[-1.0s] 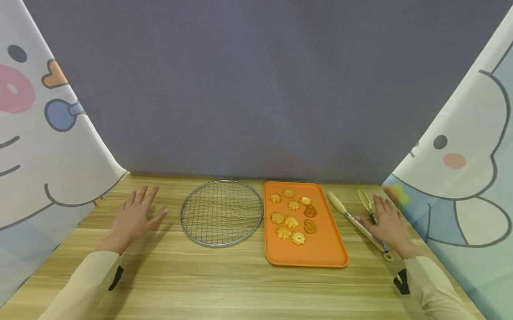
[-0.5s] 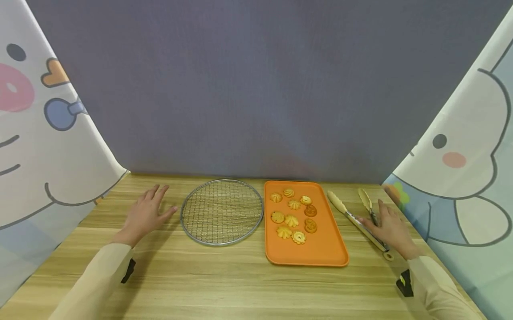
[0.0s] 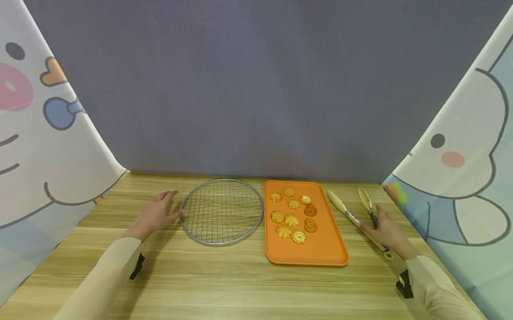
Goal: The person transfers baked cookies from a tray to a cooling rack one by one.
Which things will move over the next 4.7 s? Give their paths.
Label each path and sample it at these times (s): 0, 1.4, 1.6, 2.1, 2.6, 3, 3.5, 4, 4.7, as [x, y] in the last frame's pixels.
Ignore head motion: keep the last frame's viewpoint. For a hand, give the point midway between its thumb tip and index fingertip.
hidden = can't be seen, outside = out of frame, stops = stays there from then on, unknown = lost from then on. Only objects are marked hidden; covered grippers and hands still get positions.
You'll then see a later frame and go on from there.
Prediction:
metal tongs with cream tips: [354, 220] [353, 219] [354, 219] [356, 218] [362, 216] [362, 215] [364, 211] [361, 217] [356, 223]
left hand: [174, 203] [186, 214] stops
right hand: [373, 217] [368, 220] [369, 220] [372, 219] [378, 216] [377, 217] [376, 212] [370, 216] [362, 222]

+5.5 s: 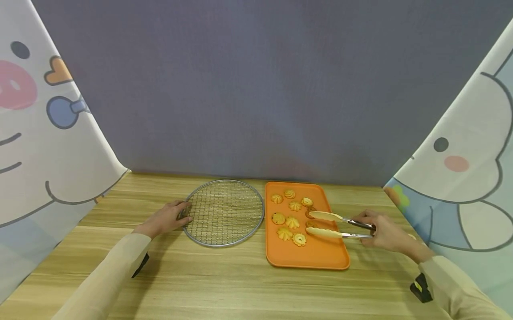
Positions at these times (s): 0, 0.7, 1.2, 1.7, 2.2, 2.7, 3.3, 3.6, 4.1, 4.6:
metal tongs with cream tips: [354, 236] [353, 238] [353, 238] [353, 238] [351, 235] [342, 227] [318, 216] [304, 210] [285, 203] [265, 199]
brown smiley cookie: [311, 226] [311, 226] [311, 226] [311, 226] [310, 224] [302, 217] [280, 207] [269, 203] [252, 196] [234, 192]
right hand: [361, 235] [358, 238] [357, 237] [357, 238] [356, 235] [346, 226] [320, 214] [306, 209] [286, 202] [264, 196]

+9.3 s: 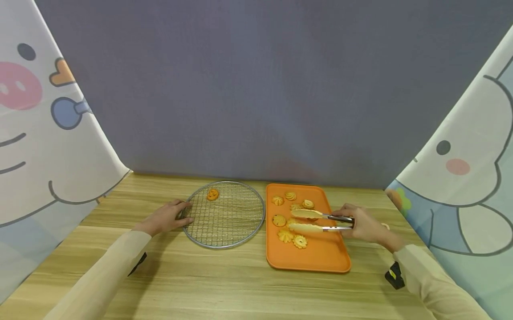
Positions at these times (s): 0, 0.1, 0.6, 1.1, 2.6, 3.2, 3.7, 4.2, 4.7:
metal tongs with cream tips: [334, 228] [334, 229] [334, 231] [334, 231] [332, 229] [334, 228] [329, 221] [310, 214] [289, 209]
yellow flower-shaped cookie: [293, 223] [293, 223] [293, 223] [293, 223] [292, 221] [294, 220] [290, 214] [273, 208] [254, 204]
right hand: [339, 227] [339, 228] [339, 230] [339, 230] [337, 229] [338, 227] [333, 220] [312, 213] [290, 208]

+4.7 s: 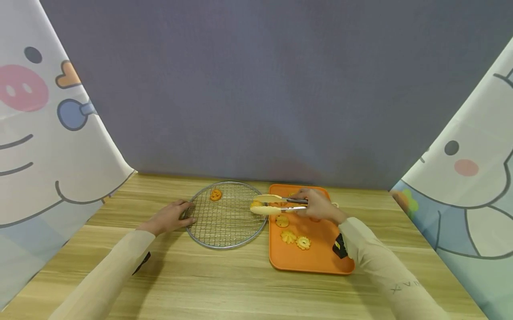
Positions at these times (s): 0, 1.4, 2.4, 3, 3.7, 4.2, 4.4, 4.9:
metal tongs with cream tips: [292, 210] [261, 199] [262, 198] [269, 200] [292, 206] [308, 216] [312, 221] [318, 224]
yellow flower-shaped cookie: [256, 204] [234, 192] [233, 196] stops
right hand: [293, 209] [263, 196] [263, 196] [271, 197] [295, 204] [311, 213] [315, 218] [322, 222]

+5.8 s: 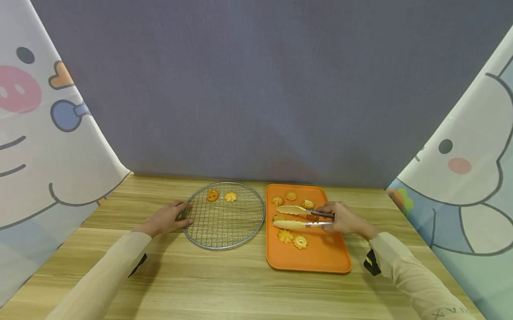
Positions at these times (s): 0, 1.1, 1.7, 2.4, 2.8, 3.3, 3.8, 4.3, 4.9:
metal tongs with cream tips: [317, 224] [316, 222] [311, 216] [290, 206] [280, 200] [276, 201] [275, 202] [277, 200] [293, 200]
round golden cookie: [279, 219] [279, 216] [275, 209] [256, 199] [249, 194] [247, 195] [247, 197] stops
right hand: [320, 223] [318, 222] [313, 214] [290, 205] [282, 199] [277, 200] [276, 202] [279, 198] [296, 197]

